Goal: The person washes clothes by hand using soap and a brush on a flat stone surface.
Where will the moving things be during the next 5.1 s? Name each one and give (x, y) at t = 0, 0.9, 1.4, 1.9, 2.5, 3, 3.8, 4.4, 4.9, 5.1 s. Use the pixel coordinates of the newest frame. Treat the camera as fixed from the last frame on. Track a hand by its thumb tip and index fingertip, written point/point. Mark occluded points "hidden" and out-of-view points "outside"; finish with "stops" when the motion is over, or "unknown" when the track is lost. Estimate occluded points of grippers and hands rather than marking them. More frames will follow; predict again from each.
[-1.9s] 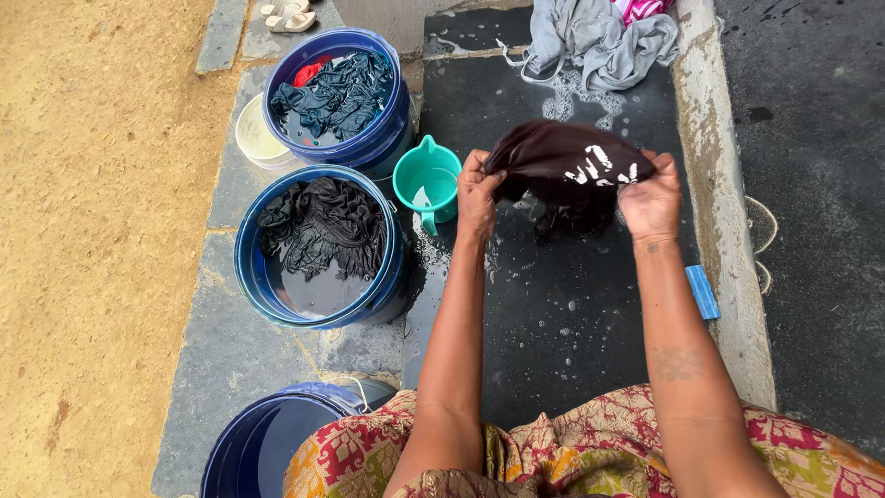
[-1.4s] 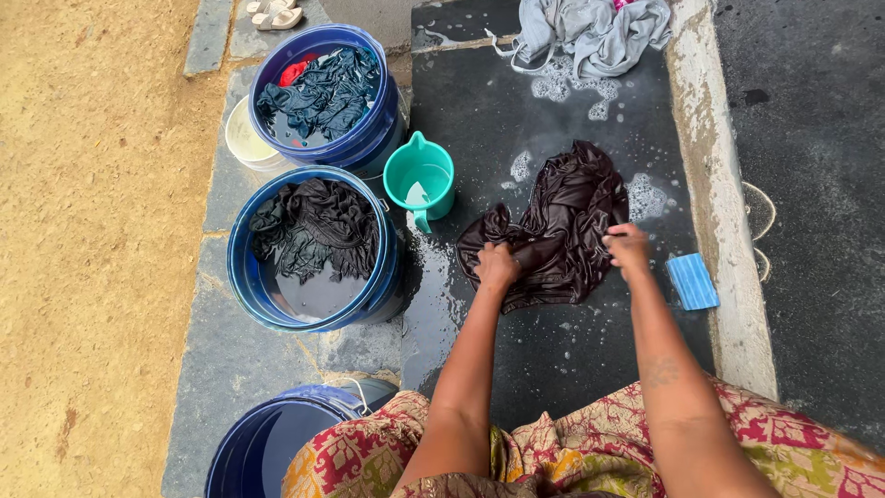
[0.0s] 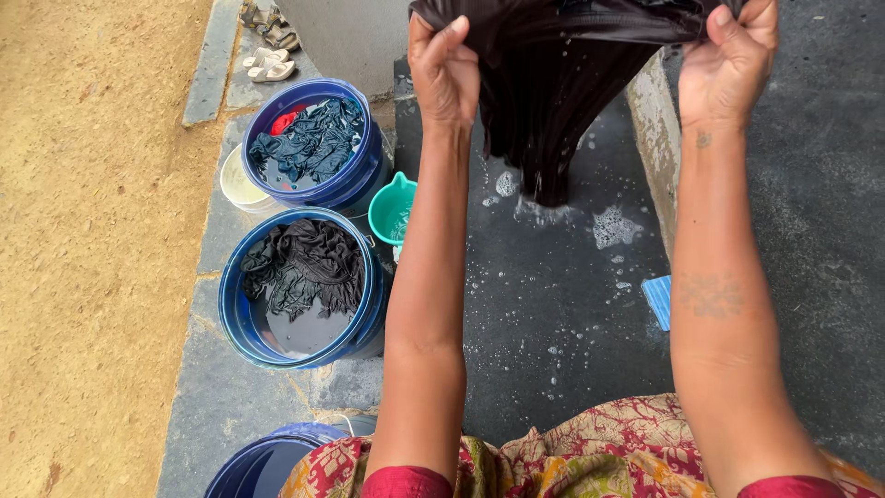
dark brown T-shirt with white lettering: (560, 76) (543, 203) (541, 204) (542, 209) (538, 213) (540, 216) (544, 250) (545, 250) (525, 253) (527, 248)
blue soap bar: (660, 300) (661, 290) (515, 268) (498, 261) (487, 271) (543, 285) (613, 290) (635, 283) (576, 283) (499, 295)
left hand: (460, 25)/(449, 13) (552, 334)/(542, 297) (533, 338)/(516, 305) (542, 362)/(529, 330) (539, 361)/(539, 357) (538, 305)/(518, 281) (510, 300)/(496, 289) (508, 295)/(494, 287) (524, 329)/(517, 301) (524, 342)/(522, 323)
right hand: (715, 15)/(737, 30) (639, 296)/(663, 267) (524, 282)/(501, 267) (500, 282)/(474, 275) (503, 282)/(474, 275) (536, 298)/(536, 274) (600, 307)/(607, 279) (610, 297)/(623, 268) (563, 290)/(575, 268) (509, 304)/(494, 284)

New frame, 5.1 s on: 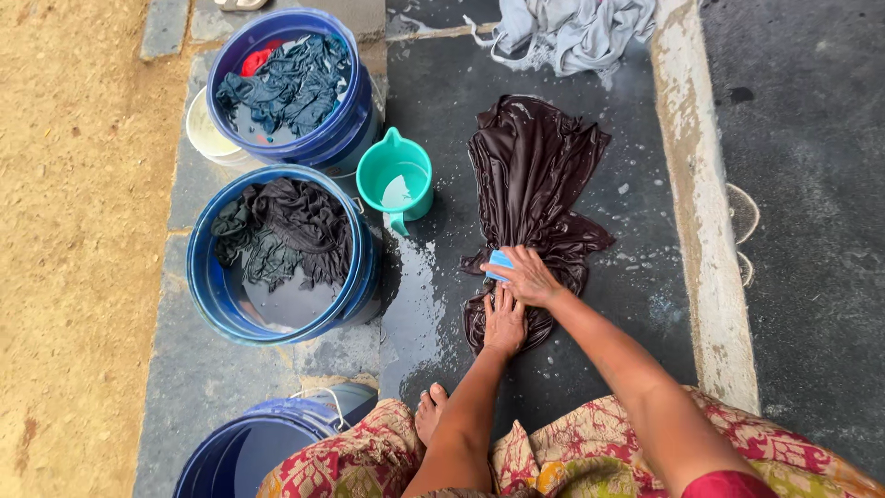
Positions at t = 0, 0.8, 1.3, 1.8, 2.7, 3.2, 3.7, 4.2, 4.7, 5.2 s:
dark brown T-shirt with white lettering: (532, 214) (543, 237) (551, 231) (545, 254) (568, 285) (571, 301) (578, 286) (556, 297) (552, 296) (547, 296)
blue soap bar: (501, 266) (573, 225) (513, 237) (531, 253) (562, 226) (550, 245) (519, 265) (511, 247) (486, 265) (548, 264)
left hand: (524, 313)/(523, 293) (543, 309)/(538, 298) (535, 313)/(535, 297) (525, 293)/(515, 282) (547, 324)/(544, 309) (542, 289)/(537, 277) (530, 300)/(529, 292) (519, 291)/(502, 268) (503, 295)/(480, 272) (545, 298)/(529, 267)
right hand: (510, 275)/(496, 253) (562, 240)/(572, 213) (520, 255)/(503, 235) (537, 270)/(524, 245) (562, 244)/(552, 218) (563, 255)/(564, 227) (531, 278)/(514, 260) (526, 260)/(506, 242) (497, 277)/(485, 257) (563, 272)/(562, 248)

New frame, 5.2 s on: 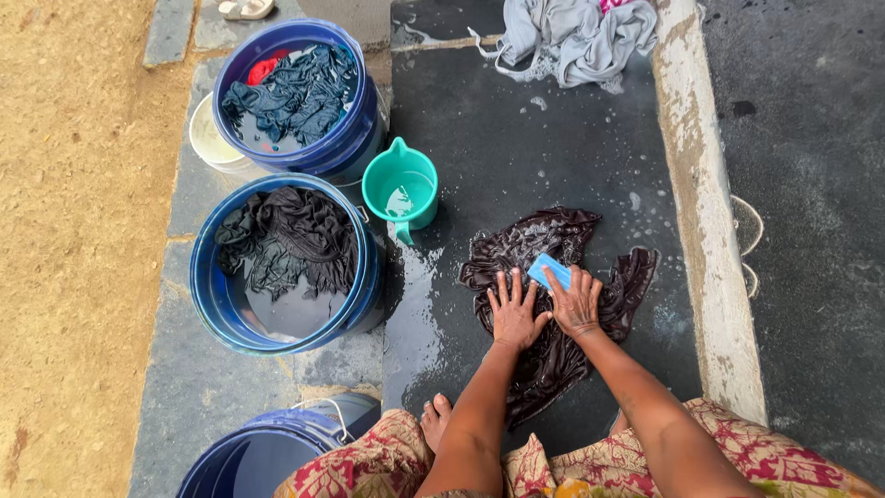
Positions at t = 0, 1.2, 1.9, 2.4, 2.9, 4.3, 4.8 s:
dark brown T-shirt with white lettering: (546, 304) (540, 300) (538, 297) (521, 301) (530, 296) (557, 281) (570, 272)
blue soap bar: (549, 273) (662, 245) stops
left hand: (545, 307)/(528, 275) (512, 308)/(498, 281) (495, 290)/(486, 261) (523, 302)/(508, 274) (532, 321)/(510, 285) (546, 327)/(525, 294) (554, 294)/(535, 268)
right hand: (561, 281)/(560, 256) (595, 278)/(614, 256) (589, 256)/(599, 252) (549, 263)/(553, 245) (517, 274)/(522, 242) (494, 293)/(487, 267) (646, 323)/(676, 311)

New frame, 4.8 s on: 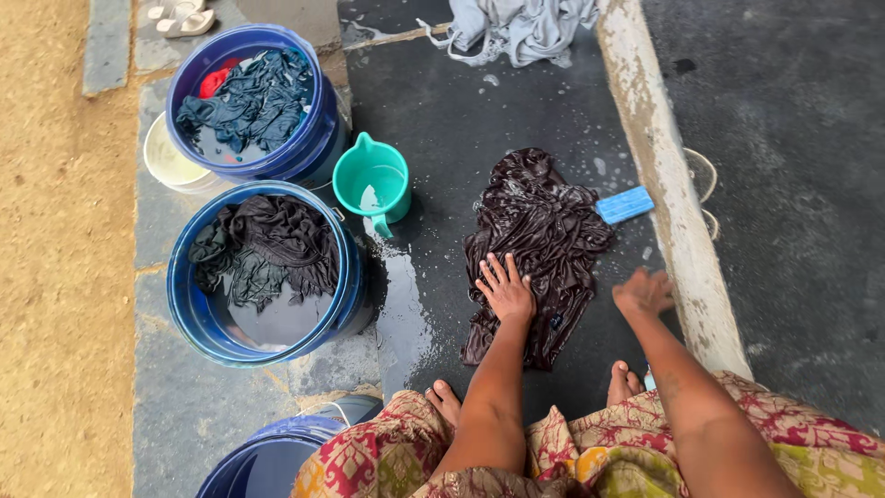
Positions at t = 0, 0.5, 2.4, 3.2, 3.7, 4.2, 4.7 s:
green scrubber: hidden (680, 371) (472, 317) (586, 244) (579, 239) (525, 206) (467, 232)
left hand: (527, 272)/(506, 249) (544, 304)/(527, 265) (472, 259)/(478, 266) (480, 259)/(477, 269) (511, 301)/(508, 272) (481, 290)/(473, 290) (457, 282)/(459, 291)
right hand: (616, 288)/(642, 273) (626, 330)/(659, 310) (489, 323)/(483, 309) (577, 251)/(585, 254) (554, 263)/(544, 246) (508, 230)/(522, 223) (486, 252)/(480, 244)

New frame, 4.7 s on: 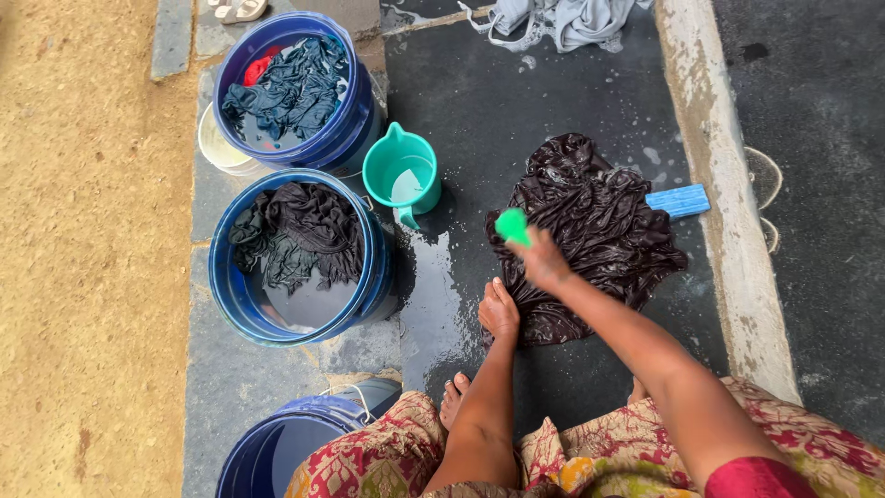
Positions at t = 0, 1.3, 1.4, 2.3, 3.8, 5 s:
dark brown T-shirt with white lettering: (584, 238) (591, 248) (588, 253) (580, 264) (561, 297) (549, 297)
green scrubber: (513, 227) (557, 202) (516, 261) (506, 241) (601, 233) (541, 241)
left hand: (498, 277)/(499, 287) (550, 313)/(544, 295) (550, 316)/(544, 299) (521, 271)/(507, 244) (501, 296)/(499, 285) (529, 280)/(510, 258)
right hand: (531, 250)/(525, 241) (573, 239)/(558, 214) (552, 277)/(518, 276) (532, 260)/(510, 246) (606, 262)/(604, 245) (549, 263)/(545, 249)

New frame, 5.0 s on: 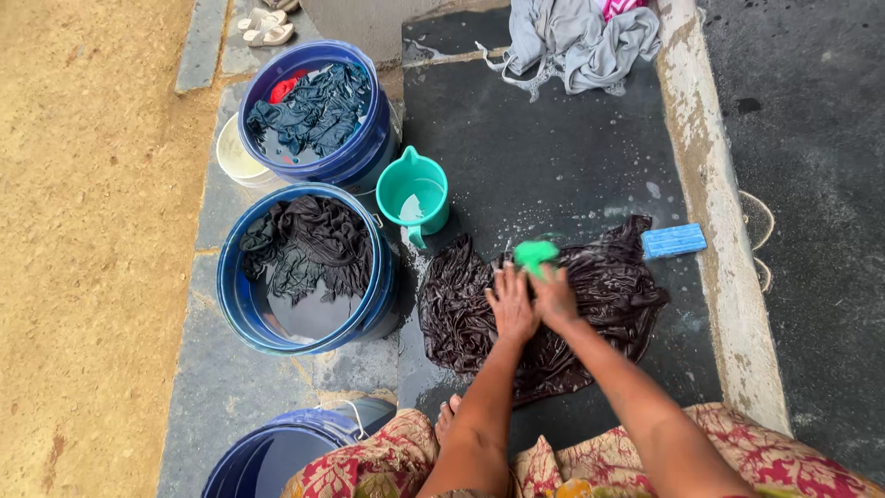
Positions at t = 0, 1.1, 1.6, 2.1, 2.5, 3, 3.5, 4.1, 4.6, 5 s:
dark brown T-shirt with white lettering: (542, 311) (551, 321) (604, 112) (546, 196) (541, 200) (548, 198) (547, 193) (546, 197) (550, 211) (547, 218)
green scrubber: (535, 257) (567, 254) (731, 106) (667, 212) (626, 233) (586, 222) (543, 238) (543, 244) (599, 208) (579, 207)
left hand: (523, 295)/(505, 272) (519, 261)/(516, 248) (508, 190)/(509, 178) (556, 299)/(552, 263) (537, 313)/(547, 298) (541, 313)/(539, 284) (544, 313)/(534, 284) (517, 281)/(518, 262) (531, 316)/(535, 309) (534, 290)/(520, 251)
right hand: (543, 278)/(539, 265) (554, 260)/(574, 231) (684, 127)/(714, 99) (632, 251)/(666, 214) (629, 251)/(631, 238) (584, 252)/(580, 224) (551, 264)/(532, 246) (573, 263)/(546, 249) (608, 251)/(596, 213) (600, 243)/(576, 215)

